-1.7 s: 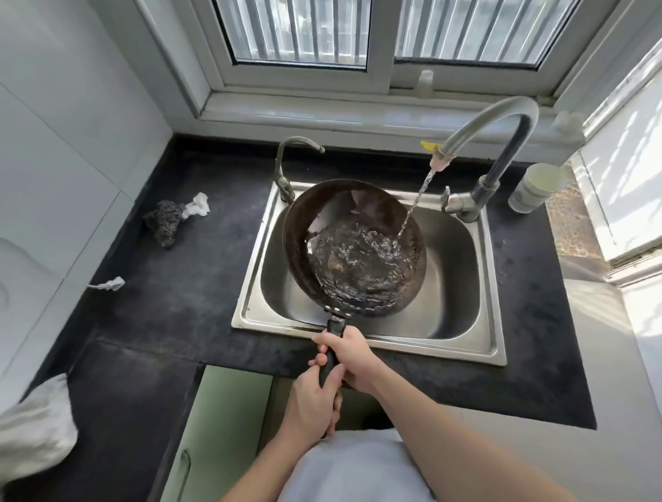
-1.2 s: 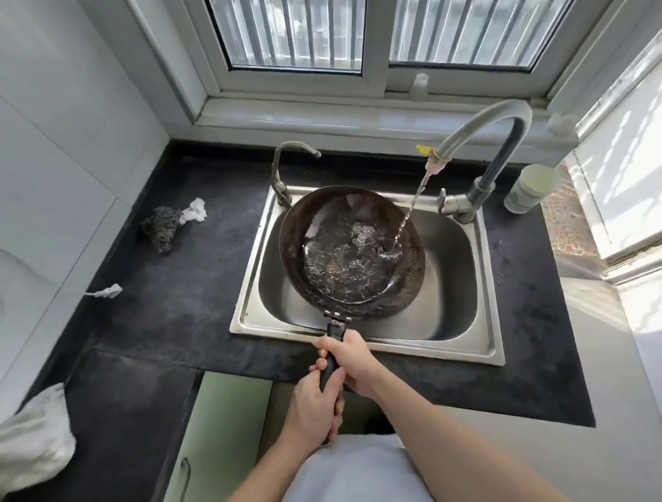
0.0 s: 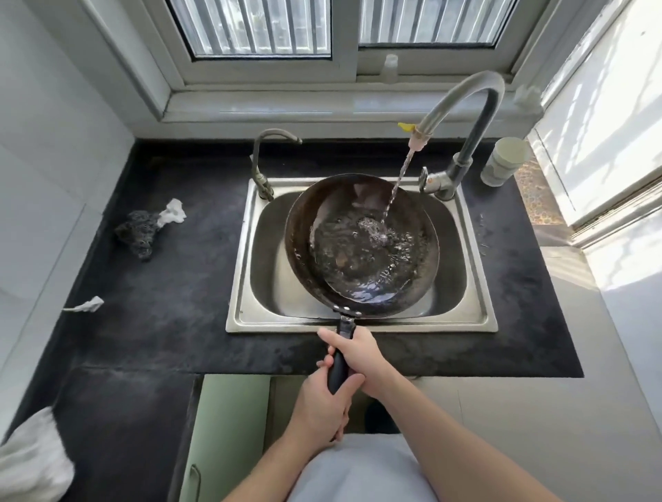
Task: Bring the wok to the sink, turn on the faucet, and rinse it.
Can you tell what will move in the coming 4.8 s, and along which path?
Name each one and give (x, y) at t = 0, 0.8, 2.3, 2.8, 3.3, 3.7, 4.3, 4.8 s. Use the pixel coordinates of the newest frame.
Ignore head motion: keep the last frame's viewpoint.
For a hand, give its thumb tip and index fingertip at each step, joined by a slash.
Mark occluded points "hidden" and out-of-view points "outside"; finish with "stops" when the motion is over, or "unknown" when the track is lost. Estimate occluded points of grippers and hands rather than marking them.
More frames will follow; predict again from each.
dark wok with black handle: (361, 245) (328, 218) (324, 231) (328, 233) (347, 222) (359, 203) (383, 174) (412, 165)
left hand: (359, 377)/(351, 386) (342, 345)/(350, 375) (341, 364)/(344, 382) (338, 348)/(346, 373) (352, 350)/(358, 374) (366, 329)/(375, 354) (398, 295)/(405, 314) (427, 281)/(435, 302)
right hand: (318, 336)/(331, 345) (306, 329)/(319, 332) (289, 328)/(303, 331) (298, 310)/(307, 325) (316, 307)/(329, 325) (325, 293)/(337, 306) (358, 264)/(369, 267) (389, 253)/(398, 256)

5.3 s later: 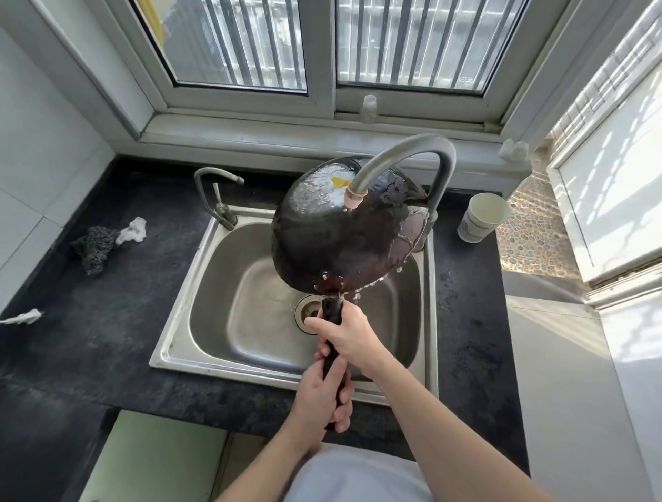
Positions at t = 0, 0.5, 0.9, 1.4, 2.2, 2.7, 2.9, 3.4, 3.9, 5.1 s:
dark wok with black handle: (350, 225) (336, 225) (299, 241) (277, 276) (295, 319) (317, 309) (316, 308) (314, 306) (298, 285) (271, 279)
left hand: (345, 358)/(348, 383) (334, 363)/(336, 386) (299, 383)/(303, 405) (257, 428)/(258, 452) (249, 457)/(251, 477) (264, 440)/(265, 452) (266, 429)/(267, 449) (276, 421)/(274, 464) (267, 447)/(271, 464) (256, 415)/(263, 442)
right hand: (311, 320)/(324, 324) (298, 323)/(314, 327) (264, 343)/(276, 347) (227, 377)/(238, 383) (248, 396)/(252, 403) (268, 382)/(281, 382) (270, 378)/(279, 382) (275, 378)/(281, 391) (252, 389)/(260, 400) (235, 375)/(246, 393)

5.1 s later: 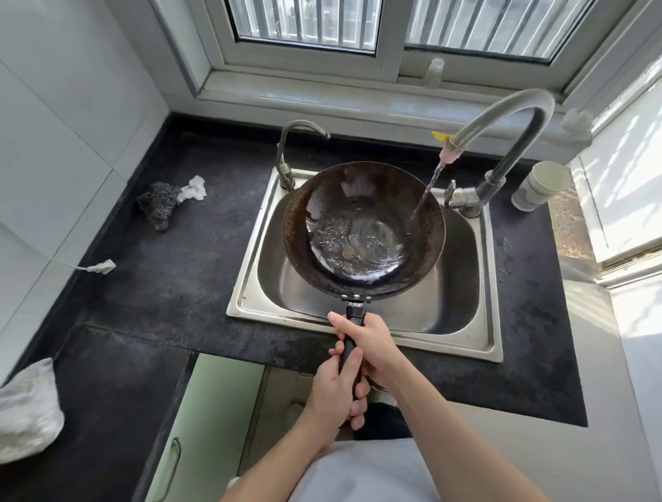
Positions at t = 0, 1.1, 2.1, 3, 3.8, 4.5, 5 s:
dark wok with black handle: (364, 230) (340, 231) (337, 234) (347, 227) (354, 223) (363, 249) (364, 245)
left hand: (358, 352)/(365, 375) (341, 362)/(343, 387) (340, 363)/(341, 389) (348, 354)/(349, 377) (347, 354)/(347, 374) (349, 367)/(347, 391) (348, 365)/(344, 386)
right hand: (329, 319)/(341, 334) (311, 333)/(321, 340) (309, 334)/(318, 341) (317, 325)/(324, 331) (317, 325)/(327, 330) (320, 336)/(330, 351) (337, 331)/(344, 349)

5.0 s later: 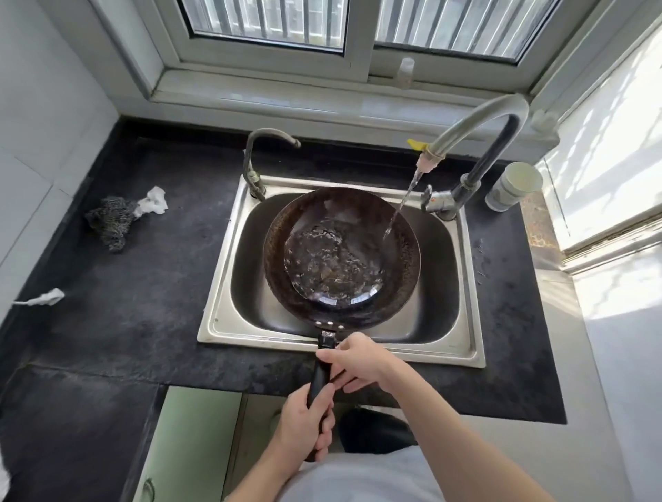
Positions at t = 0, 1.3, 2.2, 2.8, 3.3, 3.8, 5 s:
dark wok with black handle: (342, 258) (342, 257) (339, 262) (341, 268) (328, 270) (308, 272) (323, 243)
left hand: (332, 389)/(329, 411) (335, 388)/(332, 410) (334, 390)/(336, 409) (332, 394)/(332, 419) (327, 406)/(326, 430) (301, 406)/(313, 443) (353, 398)/(362, 421)
right hand: (318, 352)/(327, 369) (424, 233)/(441, 182) (331, 352)/(338, 371) (305, 356)/(311, 361) (292, 356)/(304, 365) (276, 361)/(291, 368) (308, 374)/(324, 373)

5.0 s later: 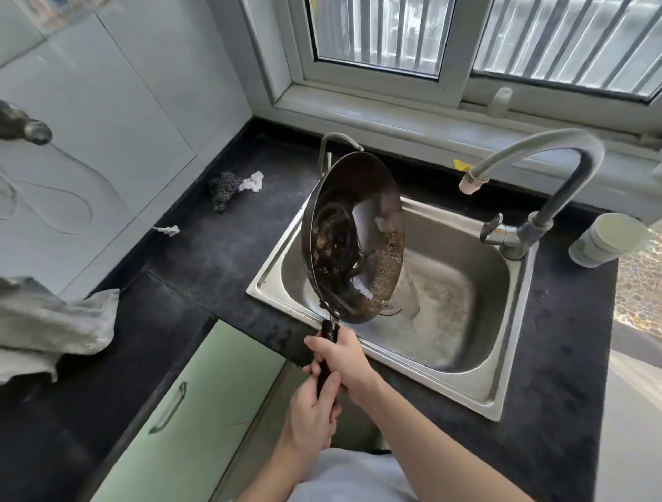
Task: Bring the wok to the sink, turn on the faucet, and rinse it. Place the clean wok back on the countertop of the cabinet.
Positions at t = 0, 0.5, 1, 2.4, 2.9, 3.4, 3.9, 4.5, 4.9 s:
dark wok with black handle: (354, 237) (360, 245) (360, 248) (365, 258) (369, 259) (371, 260) (350, 252) (349, 262) (338, 261)
left hand: (334, 374)/(335, 397) (339, 383)/(341, 401) (339, 392)/(338, 403) (340, 397)/(336, 397) (341, 397)/(335, 396) (341, 396)/(334, 397) (318, 395)/(308, 421) (304, 404)/(290, 436) (304, 414)/(297, 444)
right hand: (309, 343)/(321, 347) (309, 348)/(321, 355) (306, 354)/(320, 354) (306, 356)/(322, 369) (309, 357)/(326, 367) (309, 354)/(325, 365) (290, 347)/(302, 363) (291, 351)/(298, 362) (285, 362)/(292, 371)

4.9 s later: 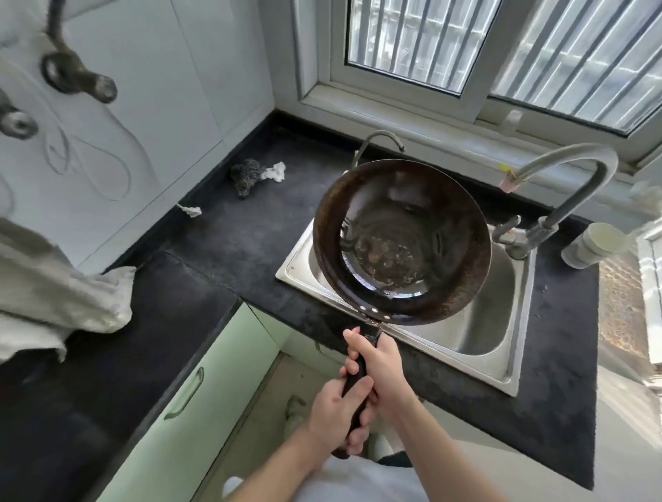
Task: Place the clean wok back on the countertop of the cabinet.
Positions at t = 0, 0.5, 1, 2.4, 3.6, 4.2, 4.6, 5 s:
dark wok with black handle: (401, 241) (335, 289) outside hidden hidden hidden hidden hidden
left hand: (368, 381)/(365, 407) (395, 448)/(406, 484) outside unknown
right hand: (344, 334)/(353, 342) (333, 416)/(348, 417) outside unknown

